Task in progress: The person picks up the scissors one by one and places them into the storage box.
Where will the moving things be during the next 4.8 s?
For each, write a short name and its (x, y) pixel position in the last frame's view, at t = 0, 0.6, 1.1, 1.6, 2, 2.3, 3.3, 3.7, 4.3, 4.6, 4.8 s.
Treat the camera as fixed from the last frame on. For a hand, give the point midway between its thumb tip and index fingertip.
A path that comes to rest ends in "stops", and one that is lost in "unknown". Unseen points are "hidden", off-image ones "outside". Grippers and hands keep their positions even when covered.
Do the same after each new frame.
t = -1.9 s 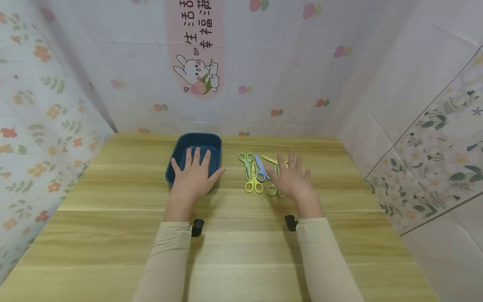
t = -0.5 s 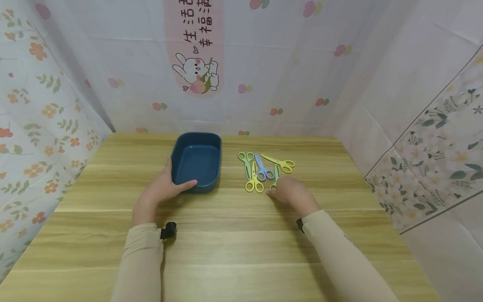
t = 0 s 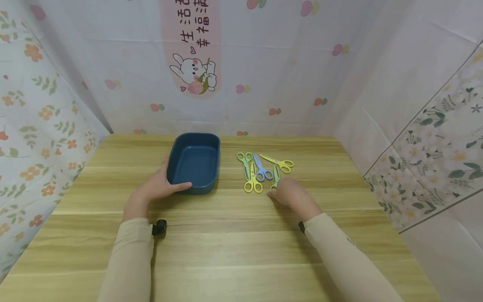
green scissors: (275, 177) (278, 180) (282, 178) (270, 173) (260, 162) (243, 159) (208, 166) (205, 172) (203, 175) (198, 175) (192, 175)
right hand: (277, 196) (282, 194) (288, 186) (277, 173) (265, 168) (248, 164) (211, 170) (208, 175) (207, 177) (207, 173) (209, 170)

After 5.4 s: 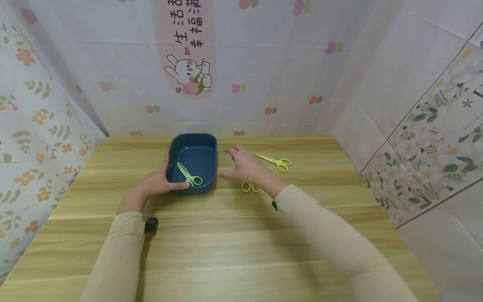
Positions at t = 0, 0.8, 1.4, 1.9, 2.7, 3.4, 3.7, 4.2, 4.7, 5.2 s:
right hand: (223, 163) (253, 153) (271, 152) (282, 155) (284, 165) (284, 165) (284, 165) (284, 166) (287, 165) (291, 157)

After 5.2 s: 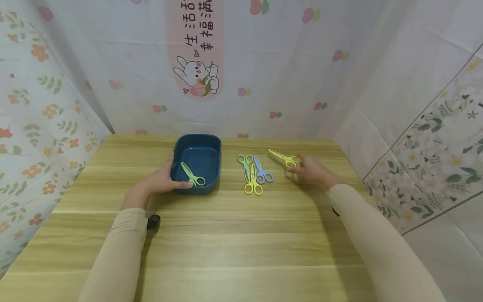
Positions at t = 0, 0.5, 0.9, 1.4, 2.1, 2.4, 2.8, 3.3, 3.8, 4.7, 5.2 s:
yellow scissors: (285, 159) (290, 138) (284, 126) (268, 122) (230, 131) (216, 140) (205, 159) (204, 168) (193, 157) stops
right hand: (295, 162) (298, 144) (291, 133) (276, 127) (239, 135) (226, 143) (215, 159) (210, 164) (220, 154) (237, 144) (247, 153)

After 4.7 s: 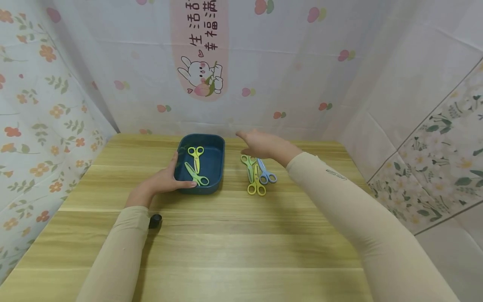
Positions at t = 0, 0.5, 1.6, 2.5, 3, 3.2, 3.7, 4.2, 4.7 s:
blue scissors: (264, 171) (264, 171) (263, 168) (271, 166) (273, 167) stops
right hand: (240, 144) (250, 153) (269, 178) (286, 173) (291, 175) (289, 171) (286, 167) (285, 173) (286, 173)

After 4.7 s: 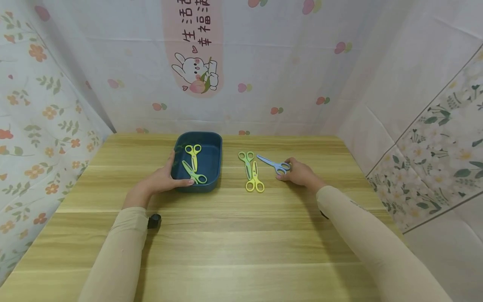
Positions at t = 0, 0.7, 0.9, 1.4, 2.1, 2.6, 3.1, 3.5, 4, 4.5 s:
blue scissors: (274, 164) (274, 164) (274, 162) (267, 147) (244, 134) (216, 148) (204, 161) (200, 166) stops
right hand: (284, 169) (286, 168) (285, 165) (278, 149) (255, 138) (227, 154) (213, 164) (211, 155) (218, 152) (234, 162)

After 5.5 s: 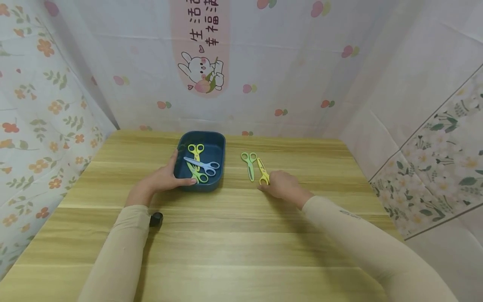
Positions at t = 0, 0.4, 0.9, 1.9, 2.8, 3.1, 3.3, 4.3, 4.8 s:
yellow scissors: (263, 172) (263, 172) (264, 172) (266, 173) (270, 151) (269, 147) (266, 146) (258, 139) (245, 137)
right hand: (268, 188) (269, 184) (271, 182) (271, 187) (279, 154) (278, 149) (276, 149) (267, 142) (253, 140)

